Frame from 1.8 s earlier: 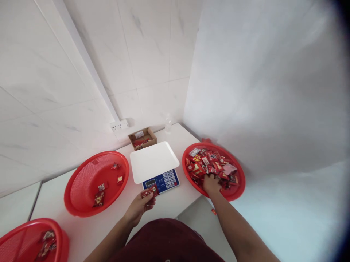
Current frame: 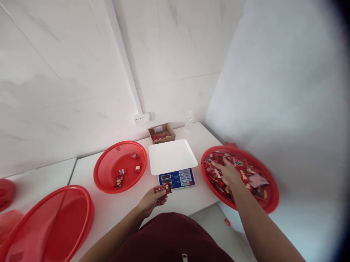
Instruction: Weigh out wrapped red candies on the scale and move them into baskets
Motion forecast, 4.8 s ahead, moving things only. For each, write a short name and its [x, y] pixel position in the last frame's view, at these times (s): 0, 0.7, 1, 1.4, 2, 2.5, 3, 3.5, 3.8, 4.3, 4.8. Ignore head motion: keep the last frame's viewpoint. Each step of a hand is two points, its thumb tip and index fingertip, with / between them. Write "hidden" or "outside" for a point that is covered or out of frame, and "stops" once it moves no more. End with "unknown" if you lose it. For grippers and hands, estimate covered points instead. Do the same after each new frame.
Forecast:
dark red patterned candy packet: [163, 189] [153, 190] [156, 185] [162, 166] stops
bunch of small red candies: [220, 164] [173, 158] stops
bright red candy packet: hidden hidden [187, 155] [187, 169] [163, 188] [154, 194] [162, 193] [161, 194] [160, 194] [159, 195] [157, 196]
white and red candy packet: hidden hidden [188, 165] [191, 182] [183, 176] [175, 169] stops
small red wrapped candy: hidden hidden hidden hidden hidden hidden hidden hidden hidden [187, 162] [181, 168]
left hand: [167, 190]/[166, 190] [156, 190]/[156, 190] [158, 183]/[159, 185] [165, 173]/[166, 175] [163, 182]/[165, 184] [154, 187]/[156, 190] [163, 187]/[163, 190] [162, 188]/[162, 191] [162, 188]/[162, 191] [160, 188]/[161, 191] [158, 189]/[159, 192]

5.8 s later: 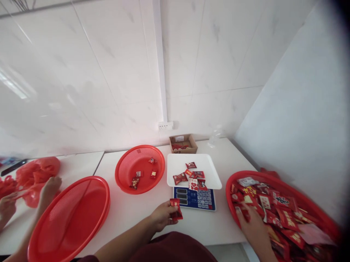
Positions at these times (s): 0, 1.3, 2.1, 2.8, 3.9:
dark red patterned candy packet: [180, 178] [181, 177] [166, 202] [167, 206] [173, 205]
bright red candy packet: [176, 209] [192, 175] [192, 175] [192, 175] hidden
left hand: [180, 207]/[177, 206] [181, 182]/[182, 176] [173, 195]/[170, 198] [175, 197]/[172, 204] [182, 207]/[177, 206]
right hand: [239, 210]/[239, 202] [236, 218]/[237, 211] [236, 218]/[237, 211] [235, 218]/[237, 212] [243, 212]/[242, 210]

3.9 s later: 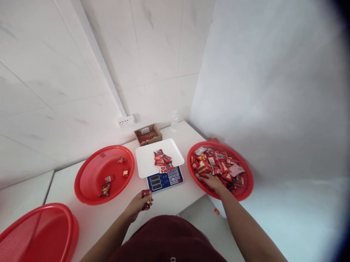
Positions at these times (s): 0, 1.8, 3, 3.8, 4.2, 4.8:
right hand: [200, 176]/[200, 175] [220, 166]/[221, 160] [212, 189]/[211, 183] [216, 190]/[212, 177] [219, 179]/[219, 174] [227, 168]/[230, 167]

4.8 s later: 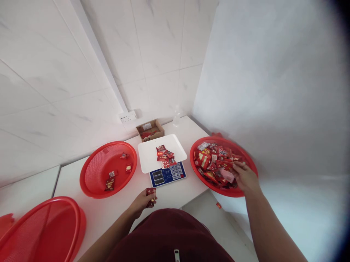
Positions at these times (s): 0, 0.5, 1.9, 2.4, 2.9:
dark red patterned candy packet: [151, 194] [164, 184] hidden hidden hidden
bunch of small red candies: [165, 156] [165, 156] [164, 154] [161, 150] [159, 153]
square red candy packet: hidden [167, 195] [212, 174] stops
left hand: [159, 193]/[156, 193] [170, 184]/[169, 183] [175, 163]/[174, 154] [171, 154]/[164, 145] [168, 155]/[163, 147]
right hand: [232, 163]/[235, 163] [171, 191]/[169, 187] [204, 172]/[206, 172] unknown

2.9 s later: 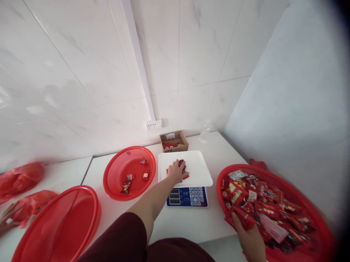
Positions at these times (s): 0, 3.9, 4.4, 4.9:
bunch of small red candies: [179, 169] [113, 183] [134, 177] [133, 185]
red plastic mesh basket: [59, 226] [73, 192] [121, 183] [122, 183]
left hand: [189, 173]/[185, 162] [115, 174]/[115, 177] [135, 172]/[132, 170] unknown

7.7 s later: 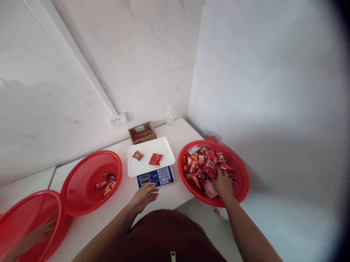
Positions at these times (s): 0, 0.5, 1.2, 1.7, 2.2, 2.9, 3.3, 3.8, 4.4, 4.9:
handful of red wrapped candies: hidden [227, 174] [206, 175] [170, 168] [168, 162] [166, 155] [157, 191] [141, 209] [139, 217] [163, 200]
small dark red candy: hidden hidden hidden [165, 166] [149, 159] stops
left hand: [157, 185]/[155, 185] [154, 185]/[153, 185] [156, 182]/[157, 181] [163, 162]/[163, 164] [149, 155]/[147, 157] [153, 172]/[153, 174] [161, 196]/[161, 191] [138, 208]/[141, 207] [138, 222]/[144, 212] [143, 174]/[139, 164]
right hand: [214, 177]/[218, 167] [223, 171]/[226, 169] [208, 164]/[209, 165] [170, 160]/[170, 160] unknown

